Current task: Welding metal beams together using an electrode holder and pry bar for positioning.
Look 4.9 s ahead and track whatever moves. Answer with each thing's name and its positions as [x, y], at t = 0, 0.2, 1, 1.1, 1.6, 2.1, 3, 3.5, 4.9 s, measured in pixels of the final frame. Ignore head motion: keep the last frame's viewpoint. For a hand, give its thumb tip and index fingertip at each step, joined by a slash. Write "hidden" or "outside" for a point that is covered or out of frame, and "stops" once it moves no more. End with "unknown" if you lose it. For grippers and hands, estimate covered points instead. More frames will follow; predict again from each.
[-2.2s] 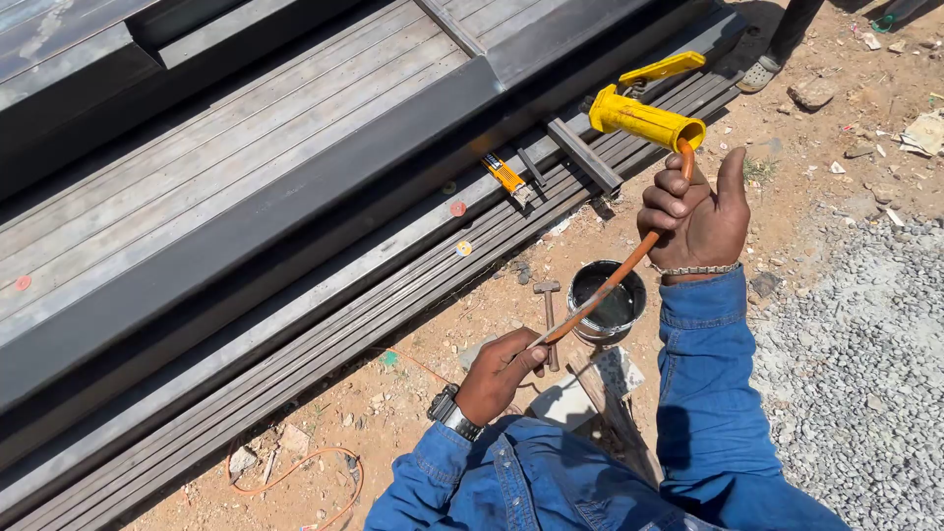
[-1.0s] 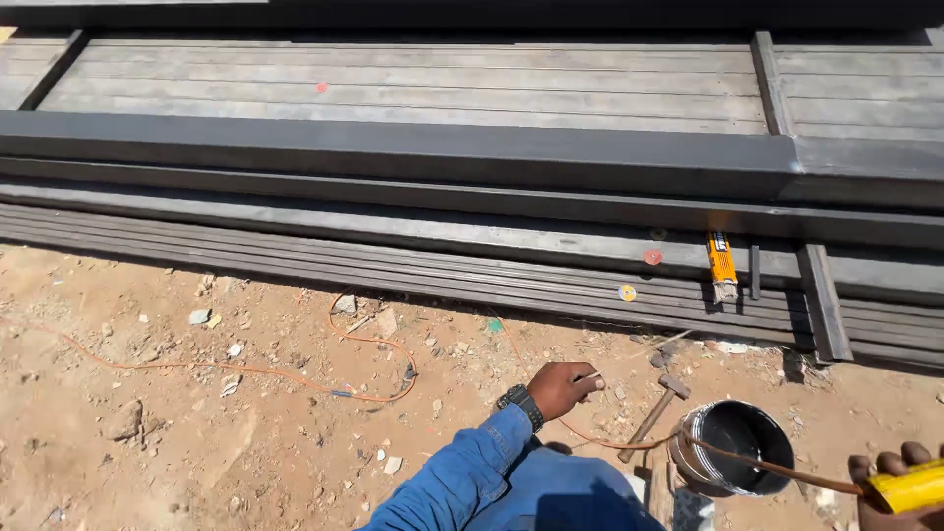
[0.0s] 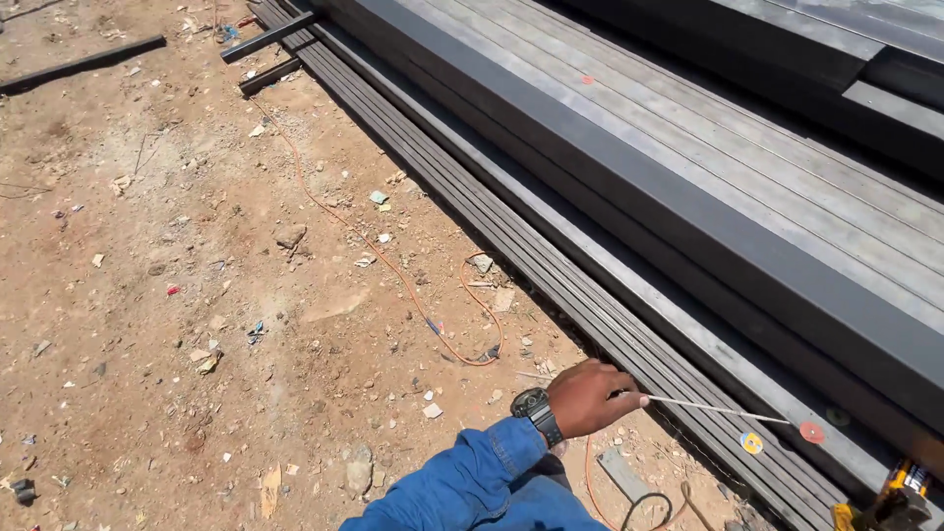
yellow electrode holder with cable: outside outside outside outside outside outside [844, 499] [847, 523] outside
thin welding rod: [686, 404] [668, 413] [676, 407] [674, 403] [663, 380] [729, 349] [881, 316] [912, 339] outside
left hand: [640, 400]/[627, 396] [667, 417]/[655, 411] [690, 426]/[685, 410] [694, 424]/[688, 407] [692, 412]/[687, 395] [721, 350]/[691, 320] [878, 311]/[847, 275] [891, 336]/[878, 297] [768, 399]/[768, 385]

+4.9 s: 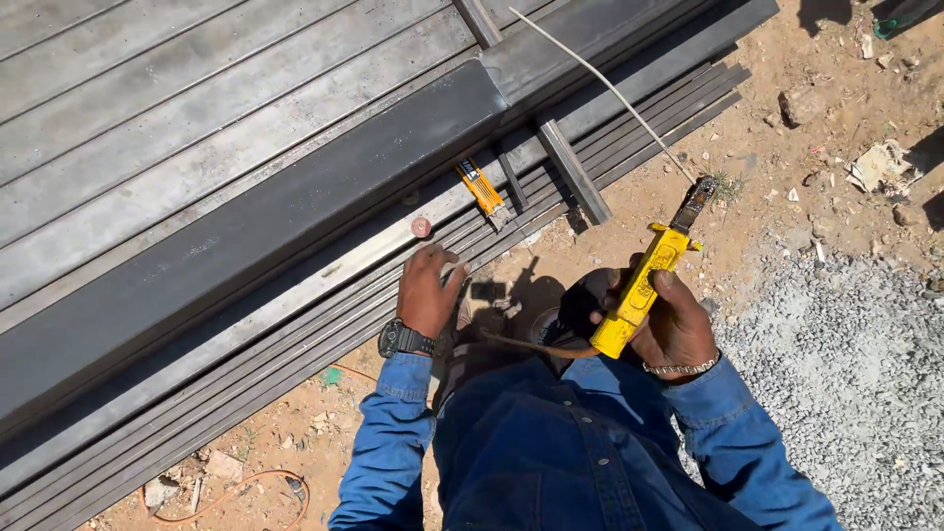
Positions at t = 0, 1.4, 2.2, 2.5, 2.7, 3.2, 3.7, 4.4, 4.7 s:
yellow electrode holder with cable: [655, 265] [617, 144] [599, 128] stops
thin welding rod: [608, 84] [544, 60] [524, 56] stops
left hand: [463, 266]/[451, 256] [608, 192]/[603, 192] [610, 161]/[600, 162] [618, 159]/[606, 162] [616, 158]/[608, 164] [620, 152]/[608, 159] [615, 154]/[607, 159] [614, 157]/[600, 165] [615, 156]/[604, 167]
right hand: [663, 274]/[631, 262] [599, 186]/[613, 140] [579, 183]/[584, 138] [584, 179]/[598, 127] [582, 176]/[599, 122] [585, 178]/[598, 129] [578, 181]/[586, 137] [580, 181]/[593, 128] [581, 177]/[591, 128]

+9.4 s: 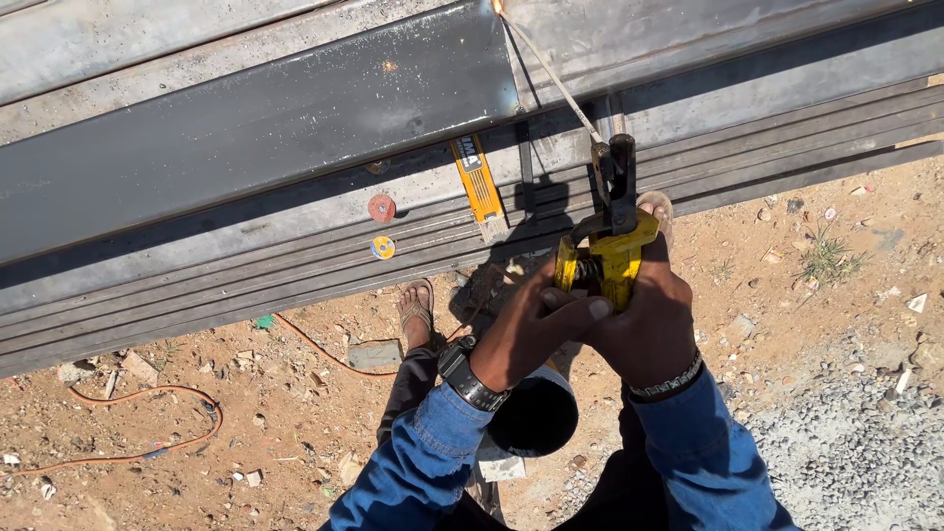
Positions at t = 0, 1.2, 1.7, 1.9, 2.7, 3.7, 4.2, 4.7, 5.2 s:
right hand: [549, 295]/[596, 235] [550, 296]/[598, 239] [552, 299]/[603, 239] [551, 296]/[607, 231] [555, 303]/[588, 259] [553, 296]/[602, 238] [555, 292]/[611, 226] [557, 296]/[611, 232] [556, 299]/[615, 235]

